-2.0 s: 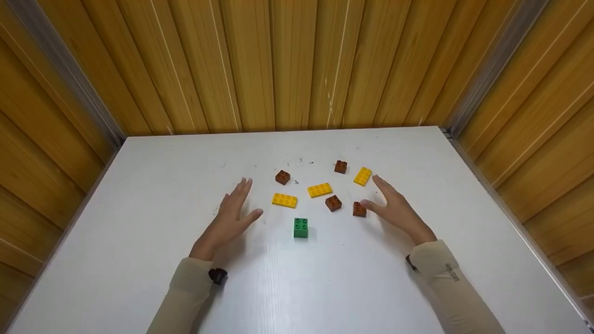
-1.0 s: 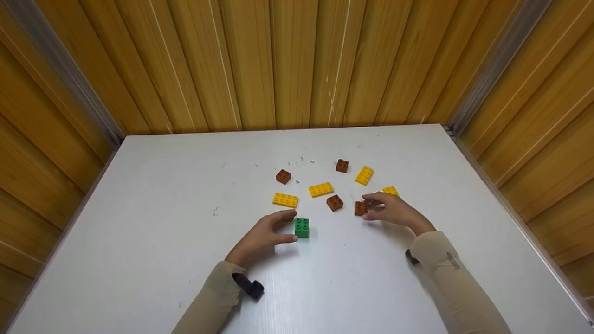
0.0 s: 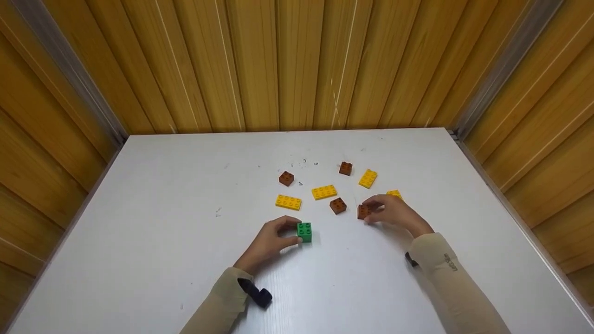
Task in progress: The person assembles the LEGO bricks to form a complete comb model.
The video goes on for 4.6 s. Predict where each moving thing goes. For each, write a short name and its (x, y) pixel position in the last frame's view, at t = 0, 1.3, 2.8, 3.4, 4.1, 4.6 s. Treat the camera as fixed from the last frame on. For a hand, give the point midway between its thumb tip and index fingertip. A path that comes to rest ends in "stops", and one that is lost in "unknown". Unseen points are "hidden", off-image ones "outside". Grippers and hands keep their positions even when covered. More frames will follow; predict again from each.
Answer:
brown square LEGO brick: (363, 212) (357, 209) (327, 209) (313, 216) (306, 223) (305, 225)
right hand: (368, 215) (362, 210) (330, 212) (316, 220) (310, 227) (309, 229)

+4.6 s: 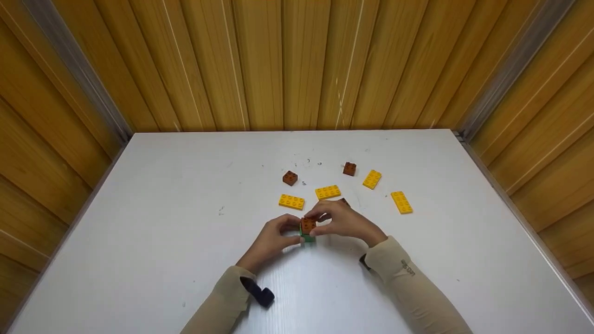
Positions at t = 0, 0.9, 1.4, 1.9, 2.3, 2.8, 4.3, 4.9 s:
right hand: (312, 230) (311, 230) (312, 230) (312, 231) (312, 232) (312, 231) (321, 219) (331, 201)

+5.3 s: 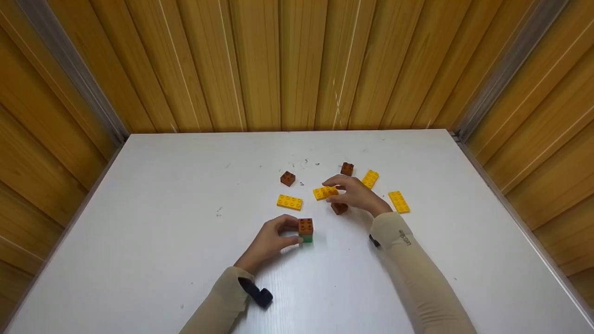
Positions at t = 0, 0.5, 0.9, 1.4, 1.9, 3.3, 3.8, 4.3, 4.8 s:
yellow flat LEGO plate: (325, 193) (325, 193) (325, 192) (325, 192) (325, 195) (326, 193) (323, 198) (320, 203) (318, 211)
right hand: (330, 195) (329, 193) (329, 194) (328, 196) (328, 198) (326, 198) (324, 202) (321, 209) (318, 218)

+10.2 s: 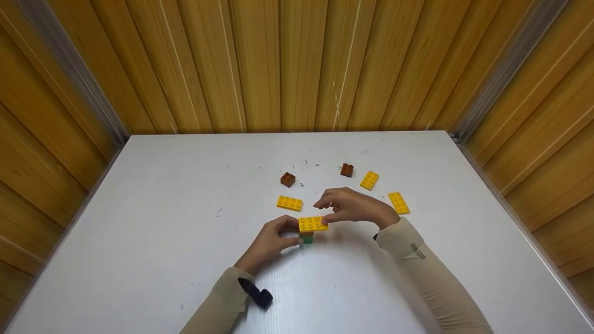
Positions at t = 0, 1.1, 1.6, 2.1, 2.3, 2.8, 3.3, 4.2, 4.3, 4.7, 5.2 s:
right hand: (324, 220) (345, 210) (346, 212) (345, 214) (344, 214) (344, 215) (342, 216) (342, 212) (342, 211) (339, 211) (332, 210)

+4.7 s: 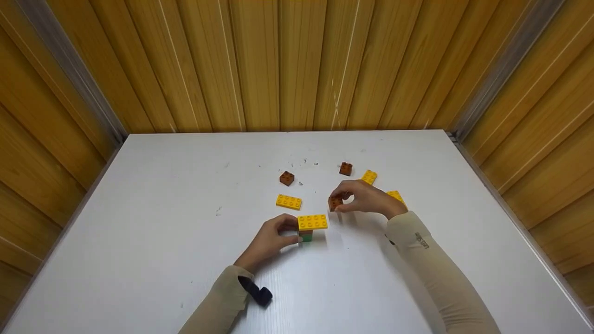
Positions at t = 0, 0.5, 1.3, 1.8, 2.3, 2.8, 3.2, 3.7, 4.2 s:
brown square LEGO brick: (335, 202) (329, 202) (319, 205) (314, 210) (309, 214) (306, 217) stops
right hand: (338, 209) (331, 209) (322, 211) (317, 217) (311, 221) stops

